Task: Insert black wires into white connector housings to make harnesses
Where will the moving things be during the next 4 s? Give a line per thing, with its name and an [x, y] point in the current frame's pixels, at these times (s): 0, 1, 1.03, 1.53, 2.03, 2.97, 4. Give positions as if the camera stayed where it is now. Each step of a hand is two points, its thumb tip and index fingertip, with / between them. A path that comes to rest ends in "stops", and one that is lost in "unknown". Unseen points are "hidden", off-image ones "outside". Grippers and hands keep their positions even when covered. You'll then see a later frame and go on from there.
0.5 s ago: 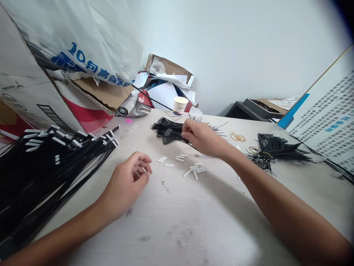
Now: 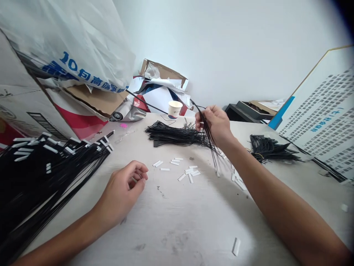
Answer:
black wire harness with black plug: [209, 134] [240, 91] [259, 78] [253, 86] [224, 164] [167, 210] [167, 229]
left hand: [145, 179]/[147, 175] [185, 140]/[185, 131] [185, 140]/[184, 131] [179, 140]/[184, 132] [171, 137]/[180, 127] [141, 214]/[145, 206] [141, 213]/[144, 210]
right hand: [204, 108]/[207, 114] [255, 51]/[239, 61] [255, 51]/[239, 61] [247, 60]/[236, 62] [185, 150]/[187, 152] unknown

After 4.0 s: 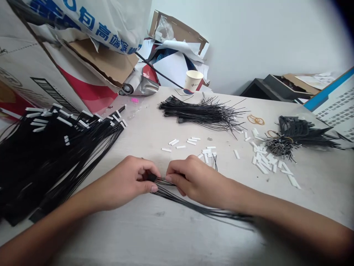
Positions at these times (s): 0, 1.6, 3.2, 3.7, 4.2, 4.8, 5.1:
black wire harness with black plug: [191, 204] [205, 213] [188, 203] [200, 221] [204, 206] [202, 208] [201, 209]
white connector housing: hidden hidden [184, 178] [184, 175] [168, 164] [165, 163] [168, 165]
left hand: [159, 187]/[162, 184] [158, 179]/[157, 178] [184, 180]/[186, 184] [178, 174]/[182, 180] [171, 162]/[175, 160] [171, 162]/[169, 153] [174, 164]/[175, 156]
right hand: [170, 178]/[175, 189] [311, 170]/[294, 169] unknown

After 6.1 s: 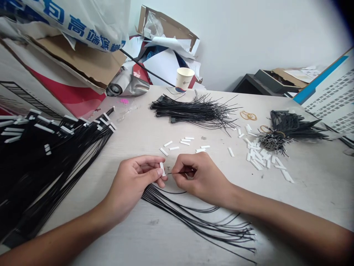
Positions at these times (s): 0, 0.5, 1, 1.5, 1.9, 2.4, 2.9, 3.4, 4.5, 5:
black wire harness with black plug: [194, 218] [194, 219] [192, 219] [192, 218] [192, 219] [192, 220] [192, 221] [191, 216] [185, 213] [189, 217]
white connector housing: [163, 169] [163, 170] [162, 171] [162, 171] [163, 172] [163, 172] [162, 173] [158, 167] stops
left hand: [166, 168]/[166, 161] [167, 170]/[166, 163] [166, 171]/[166, 163] [166, 170]/[166, 164] [165, 171]/[166, 164] [166, 172]/[167, 165] [167, 172]/[166, 166] [162, 166]/[159, 161] [158, 165]/[155, 163] [159, 166]/[158, 164]
right hand: [180, 176]/[180, 180] [181, 177]/[181, 183] [182, 178]/[181, 183] [181, 178]/[181, 184] [182, 179]/[181, 185] [181, 179]/[179, 186] [178, 181]/[177, 186] [176, 171]/[171, 173] [204, 212]/[202, 227] [243, 161]/[231, 160]

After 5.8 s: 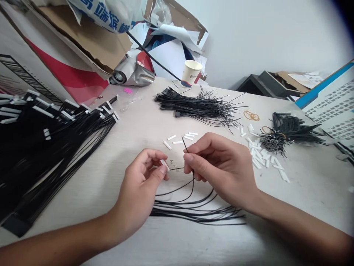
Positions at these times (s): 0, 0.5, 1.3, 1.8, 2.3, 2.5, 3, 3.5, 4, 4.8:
black wire harness with black plug: [191, 209] [187, 200] [187, 200] [187, 200] [186, 200] [186, 200] [187, 201] [180, 199] [161, 193] [165, 193]
white connector housing: [165, 165] [164, 156] [165, 158] [165, 158] [165, 158] [165, 159] [167, 162] [158, 151] stops
left hand: [167, 164]/[166, 161] [168, 157]/[168, 148] [169, 158]/[168, 152] [169, 158]/[168, 152] [168, 158]/[167, 153] [169, 158]/[168, 152] [172, 161]/[169, 158] [162, 151]/[158, 151] [161, 150]/[156, 149] [162, 152]/[159, 150]
right hand: [185, 156]/[191, 160] [190, 160]/[187, 168] [191, 164]/[188, 171] [191, 163]/[188, 172] [190, 164]/[187, 174] [190, 165]/[187, 174] [183, 167]/[182, 175] [185, 173]/[180, 181] [167, 190]/[167, 196] [171, 184]/[173, 193]

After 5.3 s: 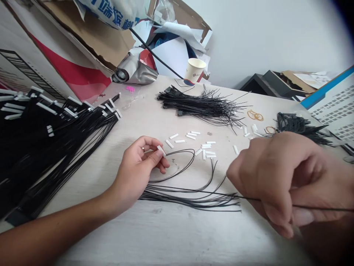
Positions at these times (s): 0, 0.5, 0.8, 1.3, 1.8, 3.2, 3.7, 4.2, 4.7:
black wire harness with black plug: [187, 197] [190, 196] [189, 197] [188, 197] [188, 197] [182, 195] [168, 188] stops
white connector housing: [161, 151] [166, 154] [167, 156] [170, 159] [170, 160] [160, 150] [145, 142] [155, 147] [156, 148]
left hand: [165, 150]/[162, 149] [168, 152]/[165, 150] [170, 154]/[168, 151] [172, 158]/[171, 154] [173, 158]/[172, 155] [165, 150]/[160, 150] [153, 140]/[147, 140] [158, 147]/[154, 147] [159, 148]/[156, 147]

